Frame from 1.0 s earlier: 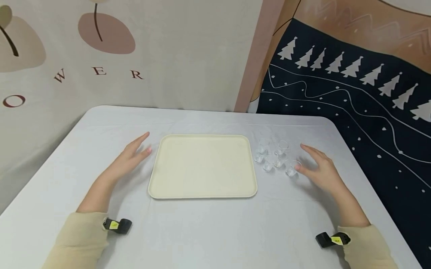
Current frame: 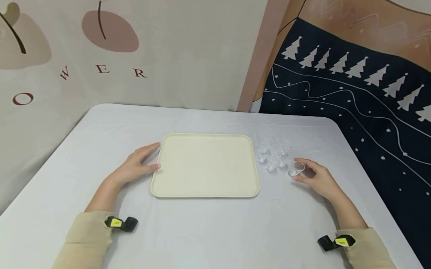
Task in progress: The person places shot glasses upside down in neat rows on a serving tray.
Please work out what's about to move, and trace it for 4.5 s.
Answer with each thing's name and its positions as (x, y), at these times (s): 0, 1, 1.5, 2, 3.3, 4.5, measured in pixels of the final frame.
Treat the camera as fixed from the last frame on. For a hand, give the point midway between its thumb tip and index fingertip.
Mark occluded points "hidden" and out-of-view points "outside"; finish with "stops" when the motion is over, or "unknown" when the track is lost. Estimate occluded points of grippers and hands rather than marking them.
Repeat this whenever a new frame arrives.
clear shot glass: (296, 169) (296, 170) (297, 169) (296, 167) (256, 160) (216, 158)
right hand: (289, 169) (288, 172) (290, 171) (287, 170) (255, 161) (209, 154)

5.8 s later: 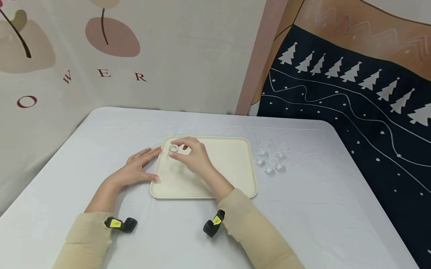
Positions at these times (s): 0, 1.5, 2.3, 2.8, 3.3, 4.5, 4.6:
clear shot glass: (174, 152) (167, 158) stops
right hand: (165, 148) (159, 153) (179, 153) (205, 152) (232, 153) (279, 154) (279, 155)

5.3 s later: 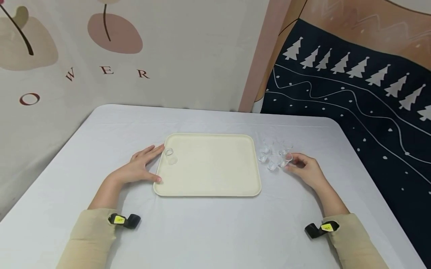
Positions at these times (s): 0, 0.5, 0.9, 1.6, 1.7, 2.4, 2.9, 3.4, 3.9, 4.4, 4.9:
clear shot glass: (285, 161) (285, 161) (286, 161) (295, 152) (295, 151) (274, 154) (244, 151) (219, 151) (201, 154) (192, 153) (187, 154)
right hand: (281, 162) (279, 163) (281, 162) (287, 155) (286, 154) (267, 156) (244, 154) (216, 149) (196, 149) (183, 148) (177, 149)

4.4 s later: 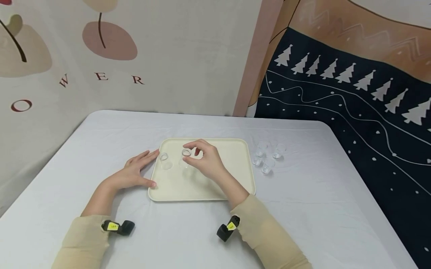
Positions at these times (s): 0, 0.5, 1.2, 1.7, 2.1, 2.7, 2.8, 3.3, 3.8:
right hand: (178, 153) (172, 153) (170, 156) (175, 153) (184, 154) (210, 158) (215, 159) (245, 160) (263, 160)

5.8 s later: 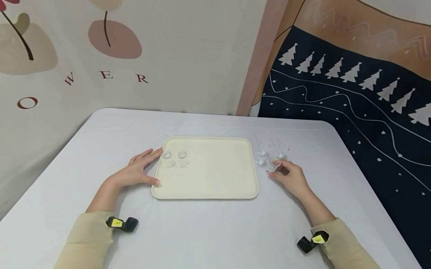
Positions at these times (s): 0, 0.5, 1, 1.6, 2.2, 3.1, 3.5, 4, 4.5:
clear shot glass: (273, 166) (272, 165) (266, 163) (260, 161) (246, 160) (212, 155) (203, 156) (198, 158) (197, 158)
right hand: (265, 170) (264, 168) (261, 168) (257, 163) (245, 156) (202, 150) (193, 151) (189, 153) (187, 153)

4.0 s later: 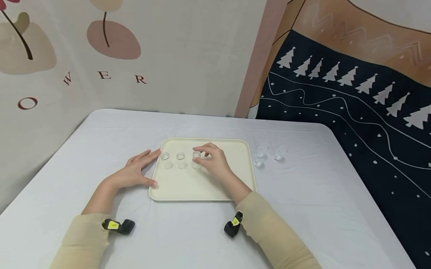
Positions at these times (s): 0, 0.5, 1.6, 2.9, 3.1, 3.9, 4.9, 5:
right hand: (187, 154) (186, 155) (214, 154) (274, 140) (277, 143) (275, 152) stops

